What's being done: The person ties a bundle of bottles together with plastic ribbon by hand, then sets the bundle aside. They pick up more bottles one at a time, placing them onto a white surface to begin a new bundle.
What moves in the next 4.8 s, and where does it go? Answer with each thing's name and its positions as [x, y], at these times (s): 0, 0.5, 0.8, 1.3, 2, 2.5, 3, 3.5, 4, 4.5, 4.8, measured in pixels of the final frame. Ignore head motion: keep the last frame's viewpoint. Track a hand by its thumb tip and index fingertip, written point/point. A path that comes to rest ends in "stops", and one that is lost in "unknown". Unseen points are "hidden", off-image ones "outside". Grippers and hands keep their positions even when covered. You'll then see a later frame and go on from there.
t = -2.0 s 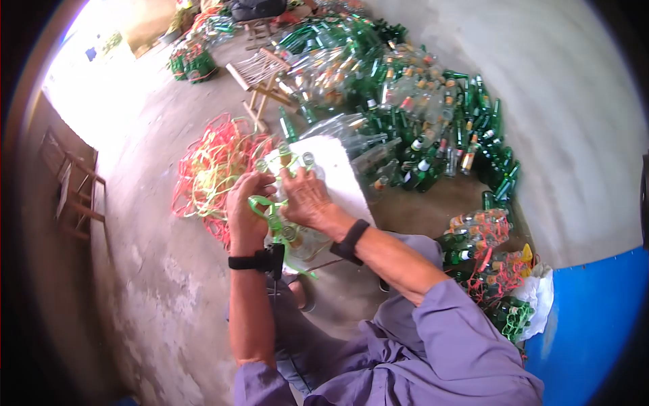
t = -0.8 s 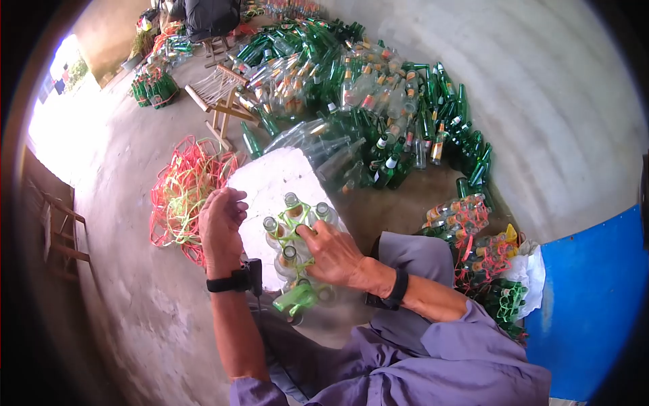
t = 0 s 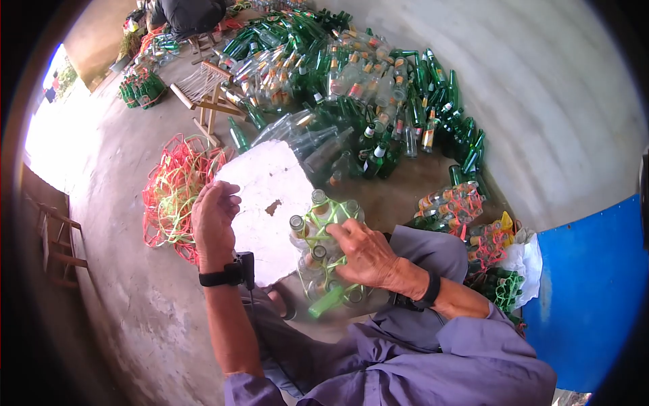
bundle of clear bottles tied with green ribbon: [331, 251] [349, 247] [360, 244] [375, 227] [391, 208] [385, 198] [386, 196] [386, 201] [391, 202] [395, 201] [402, 198]
left hand: [217, 184]/[223, 184] [233, 178]/[239, 180] [237, 179]/[243, 181] [249, 173]/[257, 176] [260, 174]/[267, 178] [273, 172]/[279, 178] [288, 173]/[295, 180] [293, 170]/[298, 179] [321, 187]/[324, 194] [372, 235]/[368, 230] [370, 239]/[372, 232]
right hand: [342, 262]/[332, 229] [362, 260]/[354, 229] [371, 257]/[364, 227] [388, 241]/[385, 209] [403, 205]/[406, 179] [393, 195]/[399, 174] [390, 192]/[403, 176] [389, 199]/[403, 184] [390, 203]/[405, 188] [392, 203]/[406, 186] [396, 193]/[402, 188]

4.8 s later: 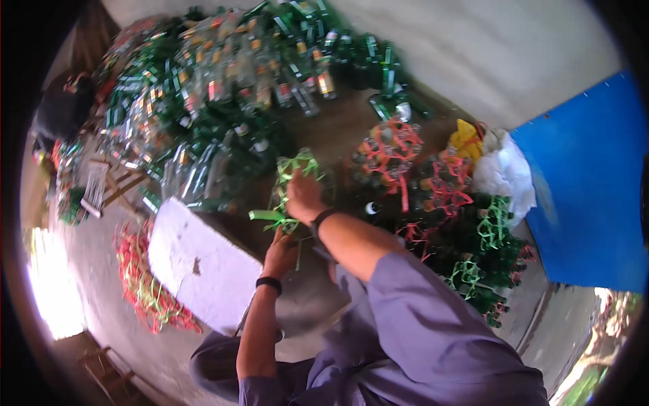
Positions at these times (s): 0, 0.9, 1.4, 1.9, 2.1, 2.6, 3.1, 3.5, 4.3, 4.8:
left hand: [294, 250]/[294, 239] [295, 245]/[297, 249] [294, 240]/[298, 238] [301, 315]/[300, 295] [248, 356]/[236, 338] [218, 381]/[220, 373] [240, 350]/[239, 340] [284, 304]/[284, 289] [190, 256]/[201, 244] [217, 227]/[232, 218]
right hand: [291, 191]/[297, 178] [289, 197]/[295, 185] [290, 197]/[295, 184] [288, 195]/[293, 182] [288, 195]/[293, 183] [286, 194]/[293, 179] [290, 201]/[296, 180] [282, 206]/[297, 181] [283, 210]/[300, 177] [293, 203]/[299, 181]

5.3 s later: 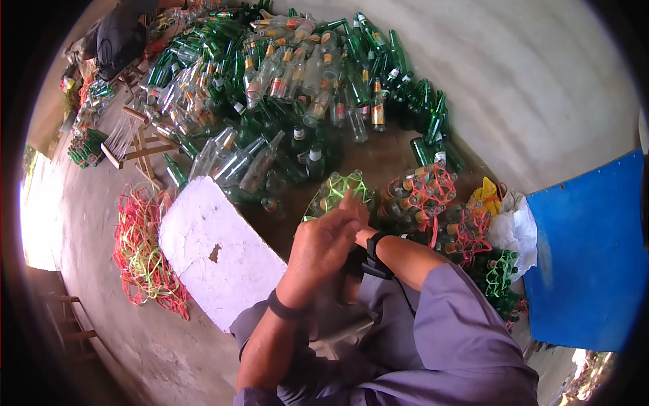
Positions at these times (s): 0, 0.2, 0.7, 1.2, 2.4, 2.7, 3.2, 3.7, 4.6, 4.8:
bundle of clear bottles tied with green ribbon: [340, 203] [342, 205] [344, 202] [340, 199] [343, 193] [336, 191] [348, 191] [349, 190] [347, 197] [347, 197]
green glass bottle: hidden hidden hidden hidden hidden hidden hidden [325, 134] [203, 147] [170, 200]
left hand: [352, 227]/[353, 225] [331, 214]/[337, 214] [343, 201]/[348, 204] [385, 217]/[386, 215] [406, 210]/[403, 211] [369, 154]/[370, 158] [346, 145]/[345, 134] [339, 147]/[340, 144] [161, 126]/[163, 115] [141, 184]/[140, 177]
right hand: [336, 211]/[346, 199] [336, 216]/[348, 197] [332, 208]/[353, 188] [341, 200]/[356, 179] [347, 199]/[359, 178] [353, 202]/[362, 182] stops

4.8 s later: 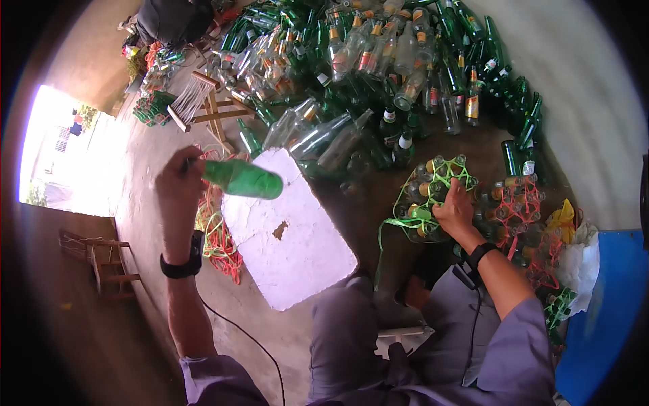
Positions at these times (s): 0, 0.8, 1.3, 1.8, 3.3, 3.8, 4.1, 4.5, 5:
bundle of clear bottles tied with green ribbon: [433, 197] [435, 198] [438, 198] [436, 196] [446, 164] [443, 163] [465, 153] [468, 153] [462, 156]
green glass bottle: [235, 177] [236, 210] stops
left hand: [200, 160]/[199, 151] [207, 204]/[204, 196] [196, 212]/[184, 199] [485, 333]/[494, 322] [493, 290]/[491, 288] [493, 294]/[491, 291] stops
right hand: [438, 205]/[451, 183] [438, 205]/[452, 183] [437, 204]/[453, 186] [438, 203]/[453, 182] [449, 160]/[467, 145] [449, 161]/[460, 143] [472, 146]/[488, 132] [472, 145]/[493, 135] [462, 146]/[486, 137]

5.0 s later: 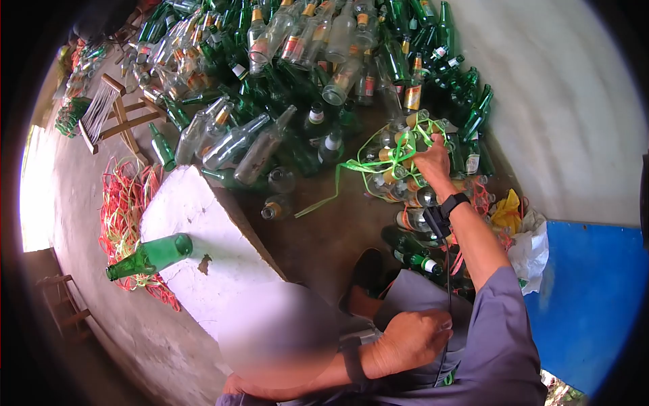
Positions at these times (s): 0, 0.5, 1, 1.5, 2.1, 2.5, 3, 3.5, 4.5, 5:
left hand: [447, 334]/[445, 328] [443, 347]/[441, 342] [437, 361]/[433, 355] [435, 363]/[433, 355] [431, 368]/[427, 360] [421, 372]/[418, 364] [418, 364]/[418, 356] [424, 354]/[419, 348] [417, 369]/[419, 359] [411, 368]/[406, 363]
right hand: [405, 150]/[432, 138] [395, 172]/[417, 142] [383, 184]/[400, 147] [384, 157]/[398, 158] [379, 156]/[393, 147] [368, 164]/[368, 150] [374, 169]/[370, 159] [365, 166]/[363, 158] [347, 205]/[343, 194] [349, 193]/[346, 177]

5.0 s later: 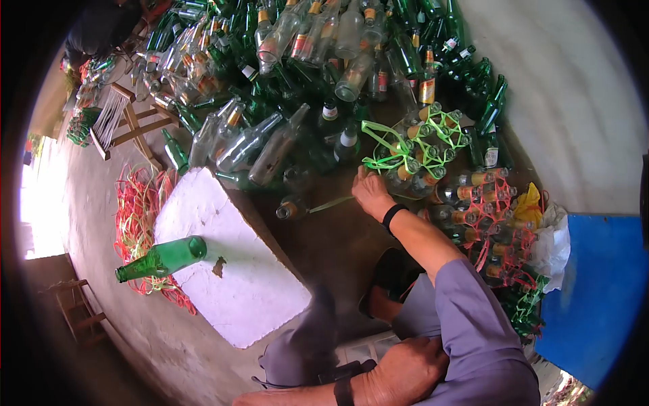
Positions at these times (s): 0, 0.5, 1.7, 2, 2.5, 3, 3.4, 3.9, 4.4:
left hand: [433, 373]/[427, 368] [429, 375]/[429, 368] [430, 392]/[435, 381] outside [353, 400]/[357, 395] outside outside outside/[325, 405] [323, 405]/[326, 403]
right hand: [367, 191]/[363, 175] [370, 188]/[371, 186] [472, 346]/[472, 332] [467, 337]/[465, 324] [448, 351]/[448, 339] [443, 350]/[445, 337] [438, 343]/[438, 331] [442, 339]/[442, 328] [437, 312]/[441, 298]

